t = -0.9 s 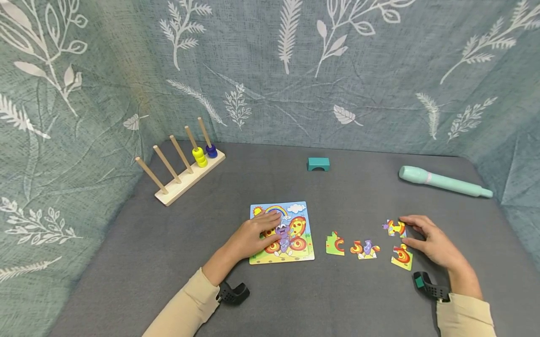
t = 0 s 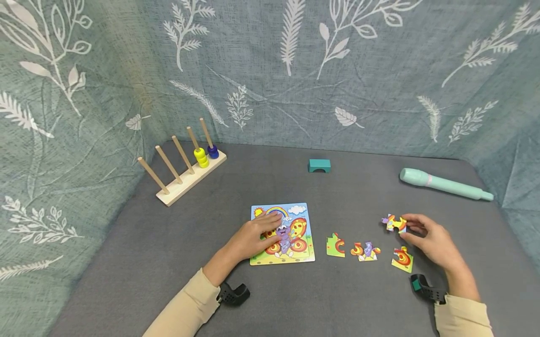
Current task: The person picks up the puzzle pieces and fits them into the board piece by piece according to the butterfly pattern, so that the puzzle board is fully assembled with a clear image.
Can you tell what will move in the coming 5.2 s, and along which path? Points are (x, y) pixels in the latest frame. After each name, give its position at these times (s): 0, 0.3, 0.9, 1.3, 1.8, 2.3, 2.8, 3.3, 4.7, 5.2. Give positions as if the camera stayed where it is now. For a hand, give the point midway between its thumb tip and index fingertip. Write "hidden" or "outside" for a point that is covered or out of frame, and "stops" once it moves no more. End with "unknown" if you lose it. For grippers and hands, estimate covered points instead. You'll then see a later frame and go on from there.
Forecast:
yellow wing puzzle piece: (395, 223) (384, 221) (333, 223) (304, 227) (296, 228) (296, 228) (296, 228) (295, 229) (298, 222) (298, 222)
right hand: (385, 223) (374, 222) (325, 222) (297, 224) (288, 227) (288, 227) (288, 228) (288, 227) (316, 232) (326, 246)

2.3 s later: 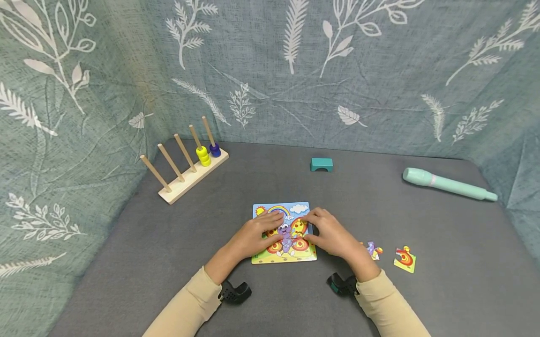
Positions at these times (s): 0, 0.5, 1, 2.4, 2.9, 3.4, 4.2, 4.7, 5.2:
green corner puzzle piece: (337, 247) (337, 247) (337, 247) (337, 247) (337, 245) (337, 242) (291, 239) (269, 240) (267, 241)
left hand: (273, 226) (273, 226) (273, 226) (256, 245) (255, 240) stops
right hand: (290, 226) (290, 227) (289, 226) (318, 231) (327, 245) (327, 242) (283, 239) (260, 240) (259, 240)

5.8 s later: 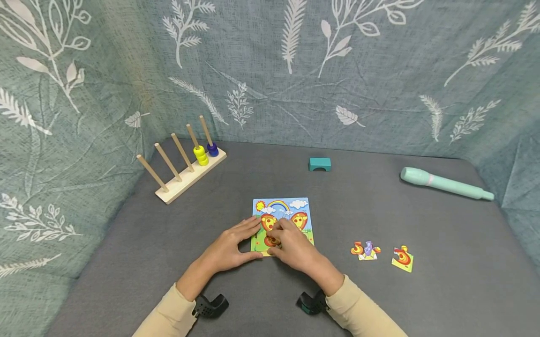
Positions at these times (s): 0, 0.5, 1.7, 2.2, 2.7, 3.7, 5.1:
butterfly body puzzle piece: (366, 250) (366, 250) (366, 250) (365, 250) (365, 252) (328, 246) (283, 239)
right hand: (256, 240) (257, 240) (336, 243) (353, 248) (353, 251) (317, 244) (272, 239)

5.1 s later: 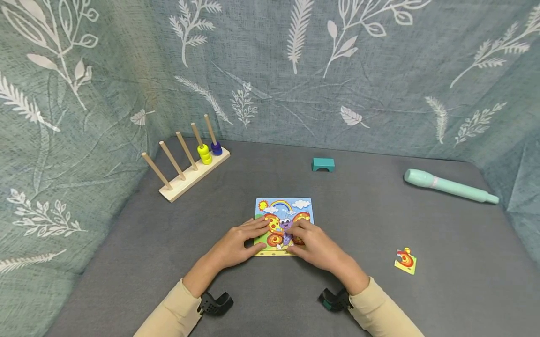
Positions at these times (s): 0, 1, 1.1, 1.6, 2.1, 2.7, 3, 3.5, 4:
left hand: (258, 234) (262, 233) (266, 233) (280, 231) stops
right hand: (274, 239) (276, 239) (275, 240) (277, 241) (291, 235) (349, 236) (375, 242) (393, 253) (390, 256)

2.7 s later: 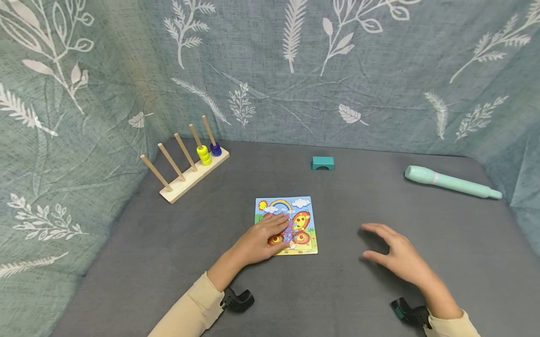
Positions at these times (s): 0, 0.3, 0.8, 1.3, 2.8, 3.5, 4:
orange wing corner puzzle piece: (406, 260) (406, 260) (408, 257) (407, 258) (323, 241) (303, 237) (303, 238)
right hand: (348, 236) (374, 243) (392, 253) (389, 256) (311, 239) (291, 233) (291, 235)

